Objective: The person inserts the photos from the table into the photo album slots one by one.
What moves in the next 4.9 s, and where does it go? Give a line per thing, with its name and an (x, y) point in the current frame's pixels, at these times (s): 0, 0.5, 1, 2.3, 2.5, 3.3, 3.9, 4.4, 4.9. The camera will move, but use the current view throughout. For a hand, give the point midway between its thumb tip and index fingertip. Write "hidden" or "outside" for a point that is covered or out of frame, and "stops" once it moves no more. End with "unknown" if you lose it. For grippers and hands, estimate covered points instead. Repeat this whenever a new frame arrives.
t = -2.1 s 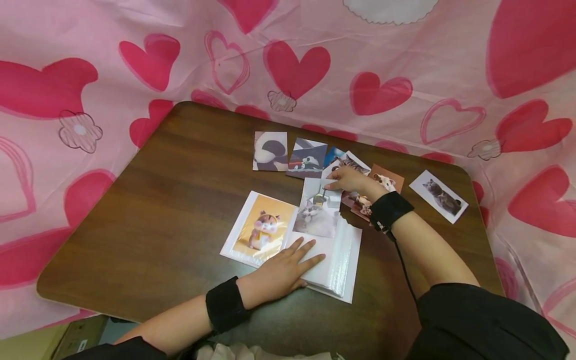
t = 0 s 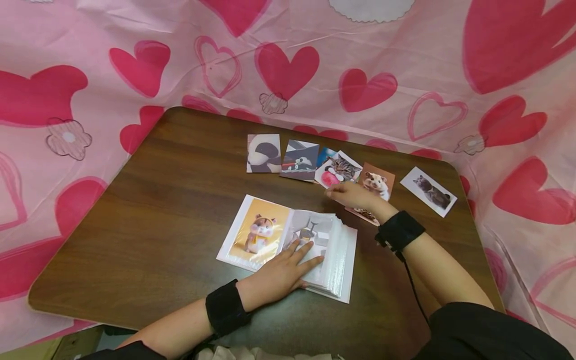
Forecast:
tabby cat with pink ball photo: (338, 172) (338, 172) (338, 176) (338, 173) (340, 173) (351, 201) (363, 233) (351, 235) (341, 232)
left hand: (312, 274) (312, 276) (312, 280) (313, 279) (313, 278) (314, 276) (306, 260) (257, 230) (243, 230)
right hand: (325, 194) (358, 162) (350, 177) (350, 167) (356, 162) unknown

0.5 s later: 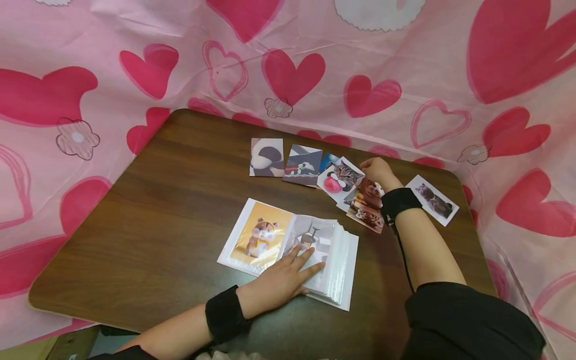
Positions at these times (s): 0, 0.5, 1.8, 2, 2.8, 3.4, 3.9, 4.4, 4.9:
tabby cat with pink ball photo: (340, 179) (340, 181) (340, 179) (342, 179) (352, 207) (363, 238) (350, 238) (342, 237) (317, 184)
left hand: (313, 281) (313, 285) (314, 284) (314, 283) (315, 281) (308, 265) (259, 233) (246, 233) (247, 235)
right hand: (361, 168) (353, 182) (353, 173) (359, 168) unknown

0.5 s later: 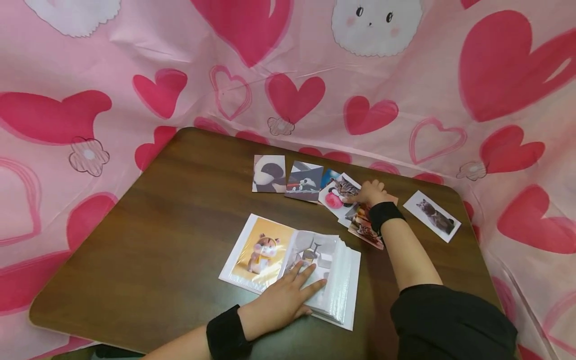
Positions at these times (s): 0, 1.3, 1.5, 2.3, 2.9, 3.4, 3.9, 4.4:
tabby cat with pink ball photo: (341, 195) (341, 192) (343, 192) (353, 221) (364, 251) (351, 252) (343, 250) (318, 198)
left hand: (315, 299) (316, 299) (316, 297) (317, 295) (309, 278) (261, 246) (248, 246) (249, 248)
right hand: (353, 196) (354, 187) (359, 182) unknown

